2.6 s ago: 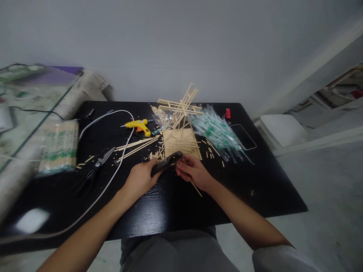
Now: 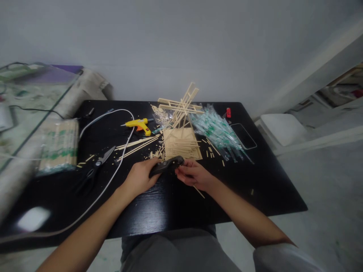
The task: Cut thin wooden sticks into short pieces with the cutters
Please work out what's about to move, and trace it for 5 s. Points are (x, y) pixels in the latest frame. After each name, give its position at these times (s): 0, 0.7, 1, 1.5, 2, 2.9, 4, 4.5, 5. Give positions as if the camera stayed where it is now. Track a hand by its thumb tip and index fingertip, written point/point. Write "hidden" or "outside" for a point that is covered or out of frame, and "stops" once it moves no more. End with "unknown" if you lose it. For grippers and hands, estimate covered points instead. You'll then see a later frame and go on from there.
black cutters: (167, 165) (167, 163) (167, 162) (167, 161) (165, 160) (165, 161) (165, 160) (163, 160) (155, 152)
thin wooden stick: (193, 185) (192, 185) (192, 184) (191, 183) (190, 177) (189, 179) (189, 178) (190, 179) (196, 171)
left hand: (159, 171)/(160, 171) (158, 170)/(157, 172) (158, 170)/(157, 172) (158, 169)/(158, 170) (157, 167)/(158, 167) (158, 168)/(161, 165) (157, 167)/(159, 167) (166, 172)/(157, 180) (161, 168)/(158, 176)
right hand: (178, 167)/(176, 173) (178, 164)/(176, 171) (178, 162)/(177, 171) (177, 161)/(174, 168) (175, 162)/(176, 167) (176, 163)/(174, 171) (176, 162)/(174, 169) (178, 161)/(175, 167) (188, 152)/(184, 144)

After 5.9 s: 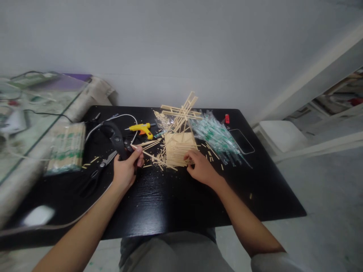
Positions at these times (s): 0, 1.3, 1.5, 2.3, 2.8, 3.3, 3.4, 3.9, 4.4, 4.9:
black cutters: (118, 142) (124, 141) (124, 141) (148, 146) (169, 157) (160, 157) (155, 157) (157, 155) (157, 155) (146, 162)
thin wooden stick: (154, 157) (157, 162) (157, 162) (165, 167) (171, 166) (169, 166) (168, 165) (167, 160) stops
left hand: (144, 147)/(140, 151) (147, 148)/(142, 154) (148, 149)/(142, 155) (163, 156)/(160, 161) (174, 165)/(172, 164) (169, 163)/(167, 161) (169, 165)/(166, 160) (172, 169)/(165, 165) (173, 169)/(165, 165) (144, 172)/(143, 166)
right hand: (191, 165)/(185, 161) (191, 165)/(184, 164) (190, 163)/(183, 160) (169, 183)/(165, 179) (168, 173)/(167, 172) (167, 173)/(170, 175) (168, 173)/(170, 174) (169, 173)/(167, 158) stops

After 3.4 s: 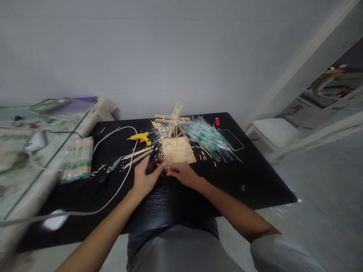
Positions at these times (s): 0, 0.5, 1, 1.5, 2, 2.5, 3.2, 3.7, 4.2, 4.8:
black cutters: (153, 159) (156, 158) (155, 158) (146, 166) (156, 171) (159, 171) (160, 172) (157, 170) (158, 157) (157, 158)
thin wooden stick: (166, 166) (165, 162) (164, 162) (165, 162) (165, 161) (165, 161) (165, 161) (164, 161) (162, 148) (155, 146)
left hand: (165, 164)/(163, 161) (169, 169)/(163, 166) (170, 168)/(163, 166) (145, 174)/(144, 169) (147, 179)/(149, 168) (148, 179)/(150, 171) (144, 178)/(150, 173) (144, 176)/(148, 169) (159, 160)/(153, 165) (152, 159)/(150, 166)
right hand: (167, 174)/(168, 175) (168, 174)/(165, 161) (168, 175)/(165, 161) (168, 176)/(165, 161) (168, 176)/(166, 160) (167, 176)/(166, 161) (167, 175)/(166, 164) (167, 176)/(167, 162) (172, 175)/(173, 174) (178, 160)/(176, 159)

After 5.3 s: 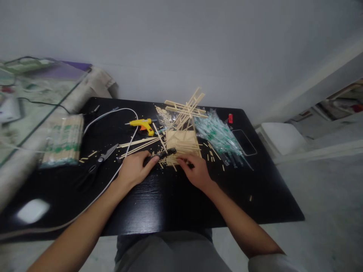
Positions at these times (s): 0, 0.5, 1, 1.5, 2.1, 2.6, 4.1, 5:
black cutters: (161, 156) (164, 159) (162, 164) (163, 165) (162, 166) (151, 147) (157, 153) (166, 161)
thin wooden stick: (161, 140) (165, 146) (167, 156) (172, 162) (175, 169) (174, 170) (182, 167) (179, 175)
left hand: (157, 157)/(151, 162) (159, 161)/(154, 163) (158, 166)/(157, 167) (162, 165)/(154, 172) (164, 167)/(152, 173) (151, 150)/(148, 162) (165, 161)/(159, 169) (157, 165)/(158, 159)
right hand: (178, 160)/(176, 159) (172, 169)/(173, 171) (175, 179)/(172, 181) (173, 183)/(173, 154) (173, 183)/(168, 161) (171, 183)/(166, 162) (186, 153)/(184, 157) (175, 165)/(174, 165)

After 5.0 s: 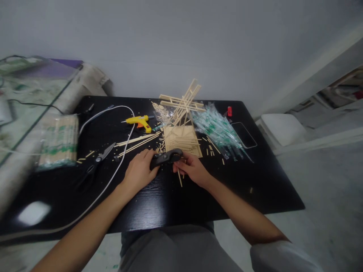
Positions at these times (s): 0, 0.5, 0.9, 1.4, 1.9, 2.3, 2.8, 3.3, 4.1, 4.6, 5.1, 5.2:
black cutters: (165, 158) (165, 157) (165, 157) (165, 158) (166, 159) (165, 158) (165, 158) (165, 158) (157, 151) (161, 155) (134, 142) (136, 142)
thin wooden stick: (178, 171) (179, 170) (179, 170) (180, 170) (180, 170) (180, 169) (180, 169) (179, 169) (180, 170) (176, 161) (162, 162) (160, 164)
left hand: (156, 163)/(157, 156) (156, 163)/(156, 158) (156, 163)/(156, 157) (156, 164)/(157, 157) (155, 164)/(157, 158) (156, 164)/(157, 157) (156, 164)/(158, 157) (156, 164)/(158, 156) (158, 157)/(155, 161) (170, 167)/(166, 169) (153, 152)/(151, 152) (154, 152)/(151, 153)
right hand: (174, 161)/(173, 162) (173, 161)/(174, 162) (172, 162)/(174, 163) (173, 162)/(174, 164) (173, 162)/(175, 166) (174, 162)/(175, 166) (174, 162)/(176, 167) (174, 160)/(176, 169) (175, 159)/(174, 161) (177, 157)/(181, 157) (172, 172)/(173, 162) (176, 174)/(172, 163)

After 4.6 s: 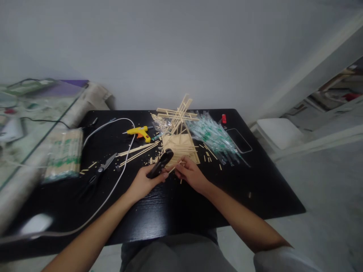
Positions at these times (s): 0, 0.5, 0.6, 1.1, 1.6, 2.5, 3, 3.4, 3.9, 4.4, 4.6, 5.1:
black cutters: (161, 163) (135, 151) (137, 152) (156, 160) (164, 168) (165, 177) (161, 170) (159, 168) (145, 175) (154, 178) stops
thin wooden stick: (174, 168) (161, 170) (160, 172) (168, 186) (170, 182) (169, 178) (168, 176) (167, 174) (166, 173) hidden hidden hidden
short wooden stick piece: (182, 176) (181, 177) (180, 178) (174, 186) (172, 187) hidden hidden hidden hidden hidden hidden hidden
left hand: (169, 174)/(165, 176) (152, 160)/(151, 161) (153, 160)/(151, 162) (167, 173)/(162, 175) (171, 178)/(167, 180) (164, 178)/(169, 173) (168, 177)/(167, 172) (168, 177)/(166, 171) (142, 181)/(141, 172) (146, 183)/(147, 174) (146, 184)/(145, 177) (140, 182)/(144, 179)
right hand: (175, 164)/(179, 164) (171, 179)/(172, 170) (175, 181)/(171, 170) (170, 192)/(170, 175) (165, 187)/(172, 181) (168, 177)/(169, 181) (166, 181)/(165, 171) (166, 181)/(166, 167) (165, 181)/(165, 167) (166, 180)/(165, 168) stops

